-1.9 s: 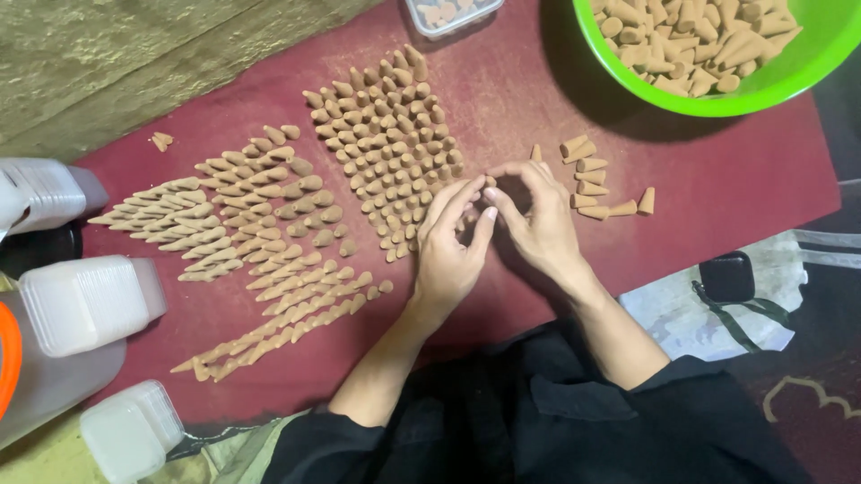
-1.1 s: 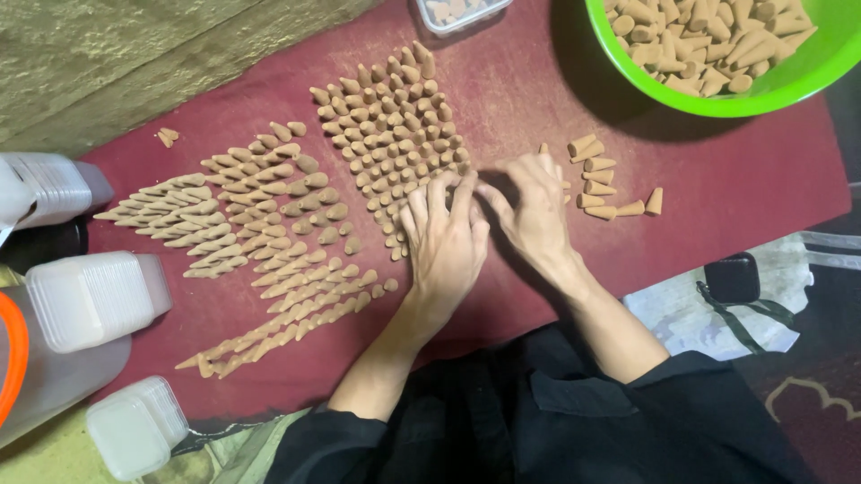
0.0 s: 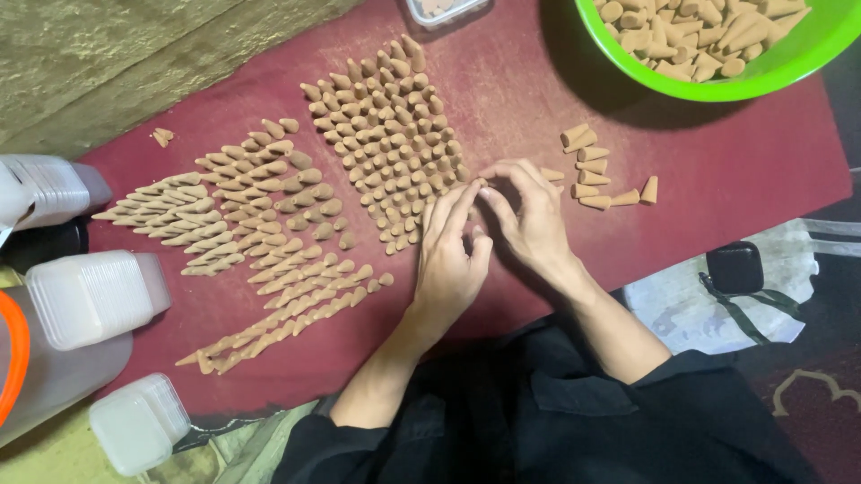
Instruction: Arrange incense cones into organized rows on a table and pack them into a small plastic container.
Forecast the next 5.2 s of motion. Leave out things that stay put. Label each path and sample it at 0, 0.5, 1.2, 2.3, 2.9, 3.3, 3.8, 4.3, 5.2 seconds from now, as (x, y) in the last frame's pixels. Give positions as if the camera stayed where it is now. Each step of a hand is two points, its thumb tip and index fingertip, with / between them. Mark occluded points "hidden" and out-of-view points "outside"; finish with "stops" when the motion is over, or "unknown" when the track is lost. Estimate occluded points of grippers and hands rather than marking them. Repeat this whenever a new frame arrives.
tan incense cone: (560, 190) (560, 190) (556, 191) (479, 200) (474, 199) (469, 198) (470, 207) hidden hidden
tan incense cone: (552, 175) (552, 175) (552, 175) (552, 175) (552, 175) (552, 175) (552, 175) (542, 187) (482, 199)
left hand: (476, 227)/(480, 177) (470, 230)/(470, 186) (540, 216)/(548, 172) (500, 251)/(481, 215) (476, 214)/(468, 207) (470, 216)/(465, 209) (470, 214)/(459, 197) (526, 215)/(536, 187) (499, 251)/(476, 204)
right hand: (482, 189)/(479, 173) (473, 192)/(474, 181) (566, 185)/(560, 176) (484, 204)/(484, 193) (476, 203)/(480, 191) (475, 204)/(476, 196) (476, 201)/(475, 199) (552, 196)/(553, 184) (482, 209)/(485, 195)

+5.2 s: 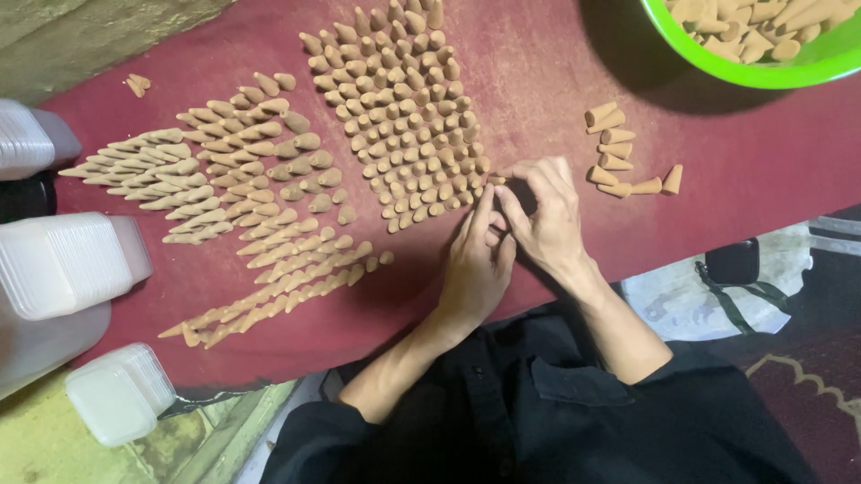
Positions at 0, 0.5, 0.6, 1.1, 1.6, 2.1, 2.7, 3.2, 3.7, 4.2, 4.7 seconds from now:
tan incense cone: (603, 176) (603, 176) (603, 176) (611, 181) (537, 194) (491, 195) (497, 190) (497, 190) (497, 190) (497, 190) hidden
tan incense cone: (615, 190) (615, 190) (615, 190) (615, 190) (615, 190) (615, 190) (608, 188) (528, 181) (511, 187) (511, 187) hidden
tan incense cone: (647, 187) (647, 187) (647, 187) (647, 187) (647, 187) (647, 187) (647, 187) (647, 187) (647, 187) (650, 186) (563, 171)
left hand: (511, 236)/(491, 184) (506, 231)/(492, 192) (510, 231)/(495, 192) (591, 203)/(605, 170) (530, 237)/(526, 193) (505, 241)/(488, 198) (583, 229)/(583, 199) (542, 232)/(527, 184) (530, 237)/(510, 204) (622, 222)/(623, 188) (560, 210)/(559, 165)
right hand: (496, 190)/(501, 174) (496, 184)/(499, 174) (506, 184)/(510, 174) (601, 190)/(620, 181) (538, 201)/(544, 184) (496, 197)/(495, 188) (614, 194)/(621, 185) (530, 188)/(532, 174) (524, 192)/(528, 178) (654, 188)/(654, 179) (558, 178)/(562, 160)

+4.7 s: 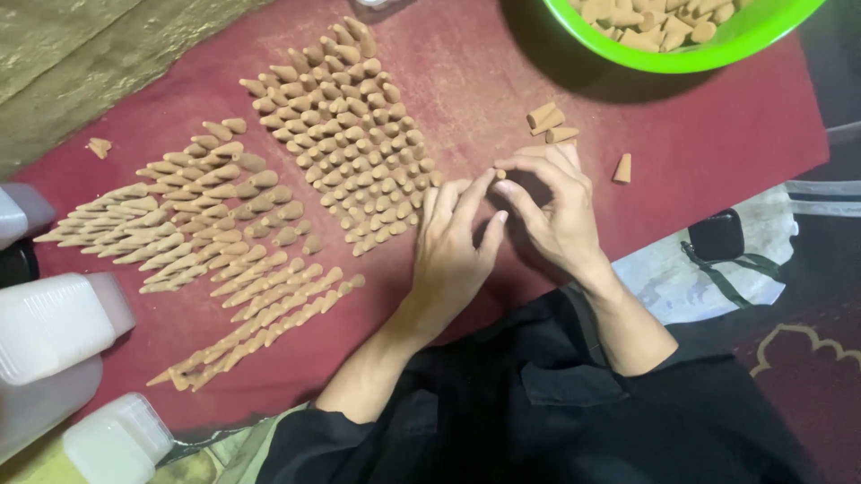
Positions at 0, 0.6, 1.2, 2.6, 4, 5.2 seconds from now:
tan incense cone: (500, 175) (463, 185) hidden hidden hidden hidden
tan incense cone: (560, 160) (560, 160) hidden (559, 175) (460, 163) hidden
tan incense cone: (561, 147) (561, 147) (561, 147) (561, 147) (561, 147) (443, 153)
left hand: (503, 213)/(493, 170) (471, 219)/(452, 192) (485, 204)/(463, 175) (538, 210)/(543, 171) (479, 202)/(445, 159) (458, 189)/(438, 156)
right hand: (497, 182)/(499, 165) (462, 188)/(458, 178) (491, 181)/(490, 169) (552, 178)/(559, 168) (469, 164)/(463, 150) (440, 158)/(440, 143)

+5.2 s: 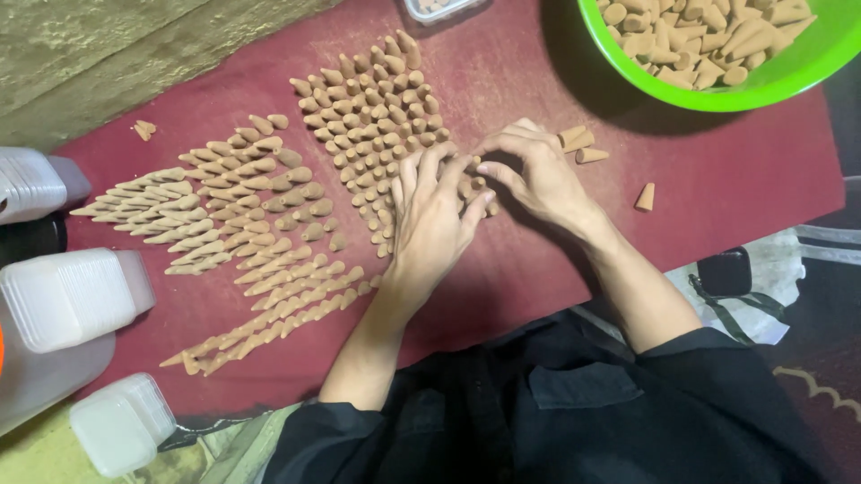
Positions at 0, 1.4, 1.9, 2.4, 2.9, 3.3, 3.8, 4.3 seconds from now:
tan incense cone: (592, 155) (564, 162) (503, 149) (469, 149) hidden hidden hidden hidden
tan incense cone: (580, 141) (580, 141) (580, 141) (580, 141) (568, 146) (559, 150) (545, 169) (531, 177)
left hand: (489, 198)/(472, 164) (559, 197)/(563, 156) (502, 182)/(488, 151) (484, 194)/(465, 156) (492, 185)/(470, 148) (523, 187)/(508, 150) (490, 177)/(471, 143) (481, 181)/(461, 150)
right hand: (474, 167)/(475, 153) (551, 174)/(564, 152) (492, 164)/(507, 127) (468, 154)/(464, 141) (488, 149)/(482, 124) (568, 140)/(560, 130) (540, 172)/(549, 151) (534, 196)/(538, 170)

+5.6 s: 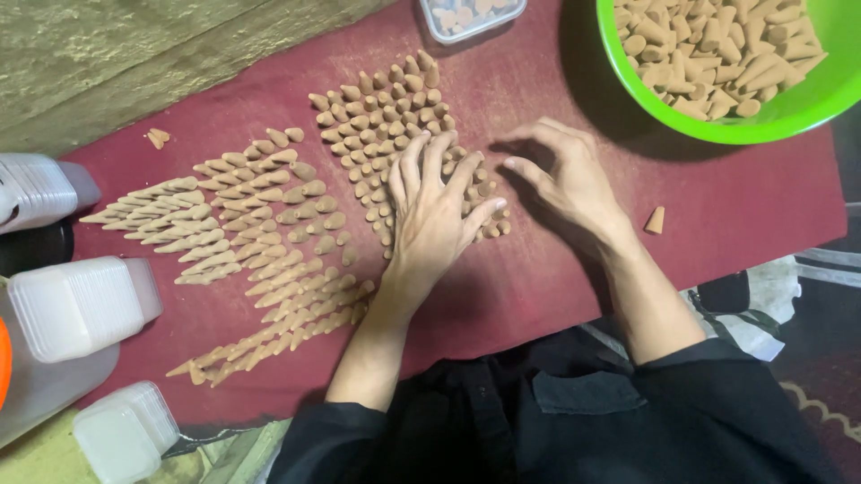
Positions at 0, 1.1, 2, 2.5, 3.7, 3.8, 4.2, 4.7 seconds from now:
tan incense cone: (655, 221) (655, 221) (655, 221) hidden (491, 133) (478, 125) (467, 134) hidden
left hand: (505, 200)/(478, 161) (497, 183)/(469, 151) (492, 179)/(467, 147) (534, 185)/(507, 146) (497, 168)/(482, 125) (487, 162)/(469, 118) (483, 162)/(460, 134) (463, 190)/(430, 159)
right hand: (498, 164)/(496, 142) (477, 144)/(474, 134) (477, 151)/(475, 140) (576, 172)/(586, 155) (486, 142)/(486, 119) (473, 130)/(472, 113) (468, 139)/(465, 128) (476, 134)/(469, 117)

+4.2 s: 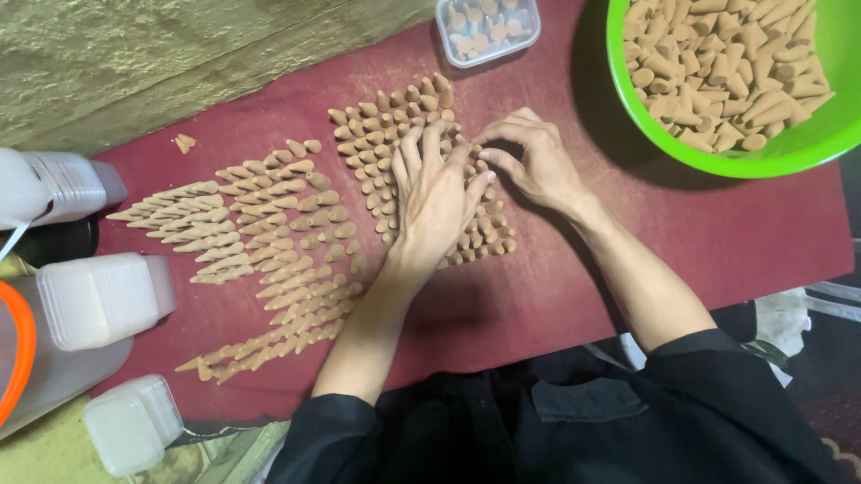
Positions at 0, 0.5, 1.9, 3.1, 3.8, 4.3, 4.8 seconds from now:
clear plastic container: (97, 302) (97, 302) (97, 302) (64, 301) (47, 311) (61, 343) (161, 388)
left hand: (491, 178)/(470, 150) (469, 205)/(439, 173) (138, 462)/(120, 472) (86, 337)/outside (81, 342)/outside (82, 396)/(19, 423) (133, 471)/(101, 460)
right hand: (477, 155)/(475, 145) (485, 151)/(479, 135) (148, 402)/(147, 385) (68, 260)/(58, 250) (48, 274)/(38, 262) (60, 309)/(53, 296) (189, 369)/(174, 354)

